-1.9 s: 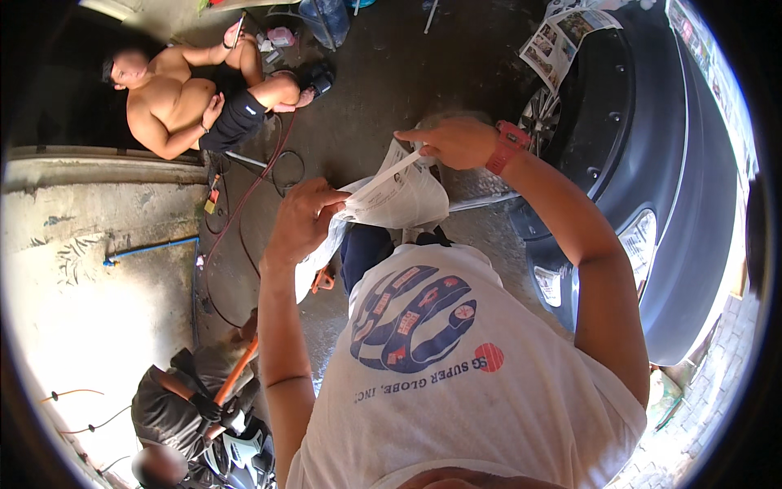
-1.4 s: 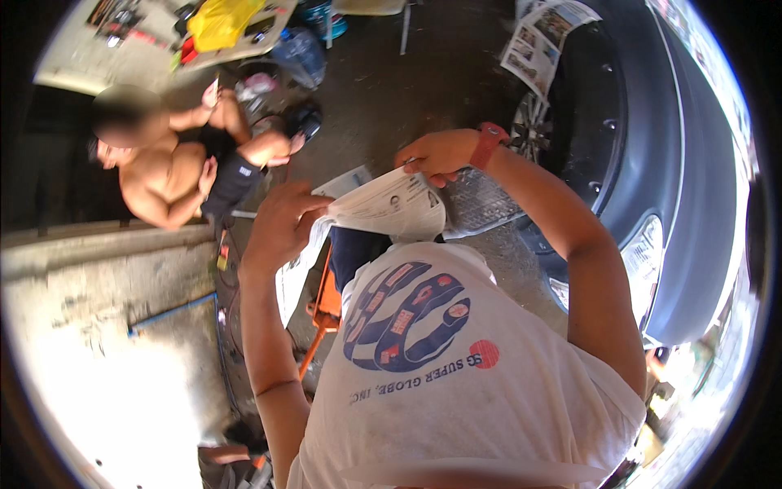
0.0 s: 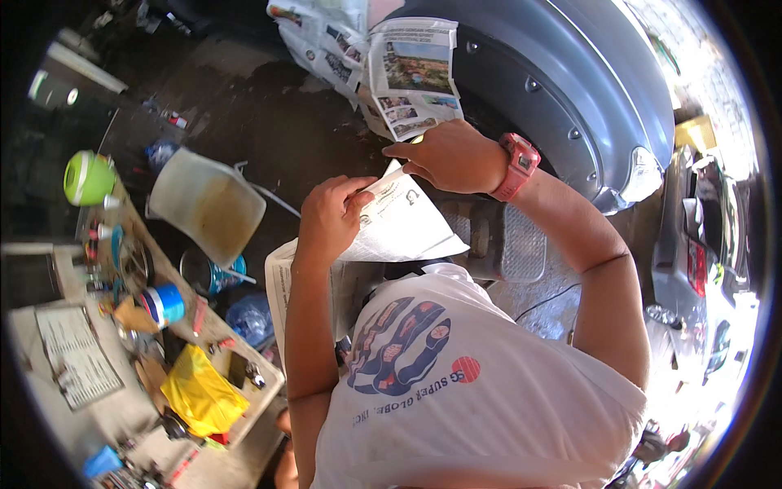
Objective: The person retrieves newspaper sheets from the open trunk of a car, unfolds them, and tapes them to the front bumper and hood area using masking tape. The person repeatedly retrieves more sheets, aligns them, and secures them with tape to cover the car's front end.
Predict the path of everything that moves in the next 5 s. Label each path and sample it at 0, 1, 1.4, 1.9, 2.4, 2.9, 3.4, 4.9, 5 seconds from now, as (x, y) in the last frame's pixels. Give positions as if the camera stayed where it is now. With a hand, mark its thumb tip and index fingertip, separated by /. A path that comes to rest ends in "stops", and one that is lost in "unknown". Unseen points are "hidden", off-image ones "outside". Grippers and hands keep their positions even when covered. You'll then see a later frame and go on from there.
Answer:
black-and-white newspaper sheet: (379, 235) (383, 84) (430, 72) (508, 81) (512, 89) (517, 98) (516, 94) (521, 88) (520, 88)
masking tape roll: (413, 144) (448, 76) (514, 65) (646, 134) hidden hidden hidden (641, 160) (641, 162)
left hand: (370, 189)/(370, 179) (368, 98)/(391, 89) (403, 73)/(417, 63) (410, 40)/(403, 39) (420, 29)/(419, 32) (427, 28)/(423, 31) (431, 26)/(424, 31) (448, 57)/(457, 41) (449, 57)/(459, 41)
right hand: (409, 168)/(394, 150) (389, 100)/(408, 82) (472, 70)/(475, 67) (634, 119)/(635, 131) (646, 141)/(648, 156) (654, 152)/(663, 170) (655, 148)/(661, 165) (635, 153)/(634, 162) (632, 153)/(631, 162)

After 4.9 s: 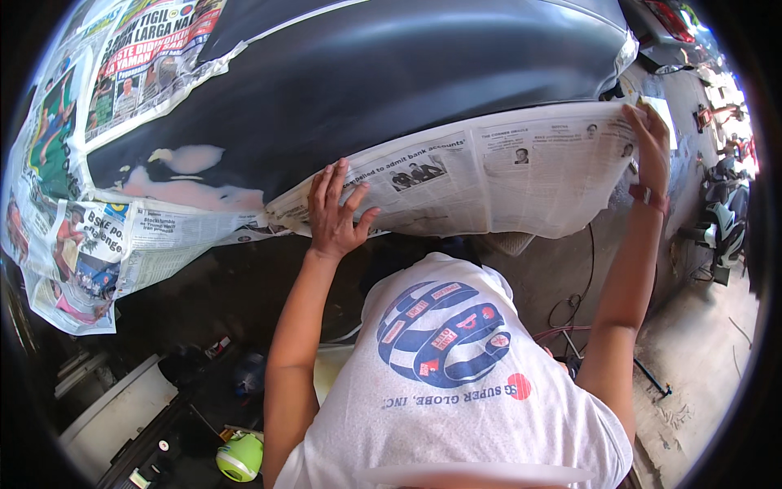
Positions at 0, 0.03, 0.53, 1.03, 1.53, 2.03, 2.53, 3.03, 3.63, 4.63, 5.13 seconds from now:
black-and-white newspaper sheet: (477, 175) (476, 174) (480, 169) (476, 168) (478, 162) (493, 162) (501, 158) (510, 153) (481, 145) (470, 153) (469, 166)
masking tape roll: (638, 106) (637, 106) (635, 95) (638, 108) (615, 99) (605, 104) (601, 104) (596, 101) (595, 101) (611, 133) (618, 150)
left hand: (378, 207)/(364, 183) (378, 207)/(365, 182) (396, 204)/(391, 175) (428, 196)/(429, 164) (431, 196)/(432, 163) (482, 184)/(491, 145) (491, 184)/(508, 145) (504, 180)/(522, 144) (549, 167)/(560, 135) (566, 154)/(574, 130) (474, 180)/(455, 131)
right hand: (629, 109)/(628, 108) (625, 106)/(624, 106) (616, 88)/(617, 93) (617, 107)/(617, 110) (592, 97)/(595, 103) (582, 101)/(584, 108) (580, 103)/(580, 110) (578, 101)/(578, 104) (571, 99)/(575, 101) (576, 101)/(574, 104) (602, 136)/(606, 131)

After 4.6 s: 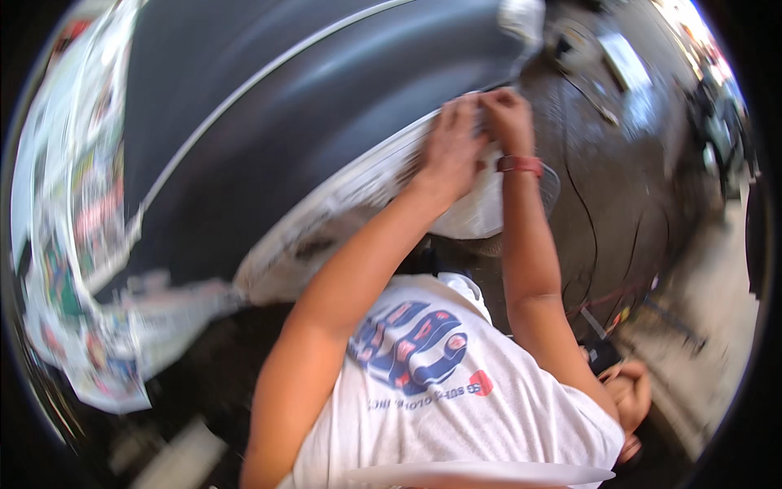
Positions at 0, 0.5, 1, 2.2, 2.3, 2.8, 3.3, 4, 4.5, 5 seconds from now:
black-and-white newspaper sheet: (379, 196) (372, 212) (360, 222) (371, 233) (367, 230) (374, 222) (379, 220) (379, 220) (377, 193) (384, 200)
masking tape roll: (519, 120) (532, 138) (327, 261) (308, 304) (307, 301) (302, 282) hidden hidden (331, 287) (351, 311)
left hand: (479, 161)/(481, 132) (362, 236)/(329, 199) (267, 292)/(242, 279) (262, 291)/(255, 287) (260, 288)/(253, 286) (255, 268)/(243, 272) (284, 281)/(278, 266) (285, 283)/(295, 265) (291, 287)/(302, 265) (340, 308)/(344, 295)
right hand: (481, 95)/(482, 98) (506, 130)/(514, 120) (335, 278)/(318, 239) (302, 299)/(308, 301) (300, 296)/(306, 298) (295, 275)/(302, 275) (295, 272)/(299, 273) (305, 272)/(309, 271) (336, 272)/(335, 273) (350, 321)/(362, 287)

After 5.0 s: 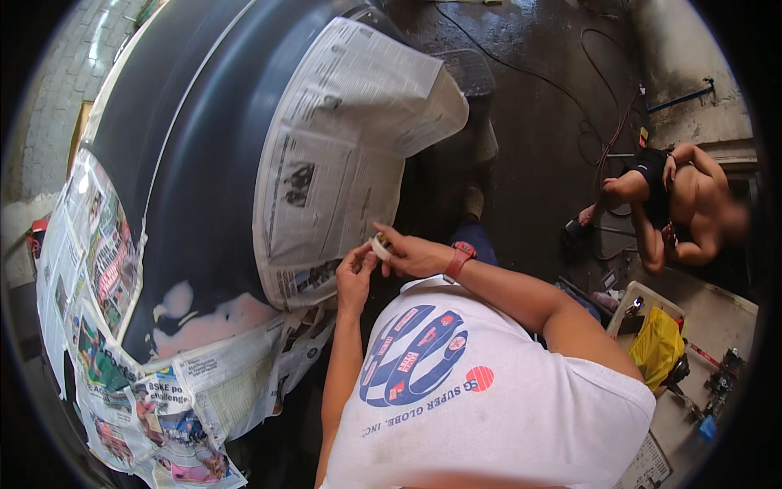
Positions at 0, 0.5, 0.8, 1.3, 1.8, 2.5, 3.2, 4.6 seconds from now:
black-and-white newspaper sheet: (348, 147) (348, 147) (348, 147) (360, 138) (363, 140) (355, 144) (359, 152) (337, 142)
masking tape roll: (381, 247) (453, 132) (456, 67) (417, 39) (397, 46) (403, 54) (457, 126) hidden
gray plastic step stool: (468, 79) (468, 79) (468, 79) (468, 79) (468, 79) (468, 79) (448, 89) (539, 81)
left hand: (371, 252)/(370, 243) (380, 128)/(380, 132) (427, 71)/(418, 75) (373, 96)/(367, 57) (371, 97)/(363, 50) (370, 95)/(378, 62) (382, 96)/(377, 75) (377, 83)/(372, 59)
right hand: (385, 255)/(377, 221) (442, 142)/(439, 130) (433, 76)/(433, 81) (389, 55)/(397, 54) (370, 71)/(380, 61) (377, 74)/(388, 63) (465, 98)/(462, 118) (532, 159)/(531, 172)

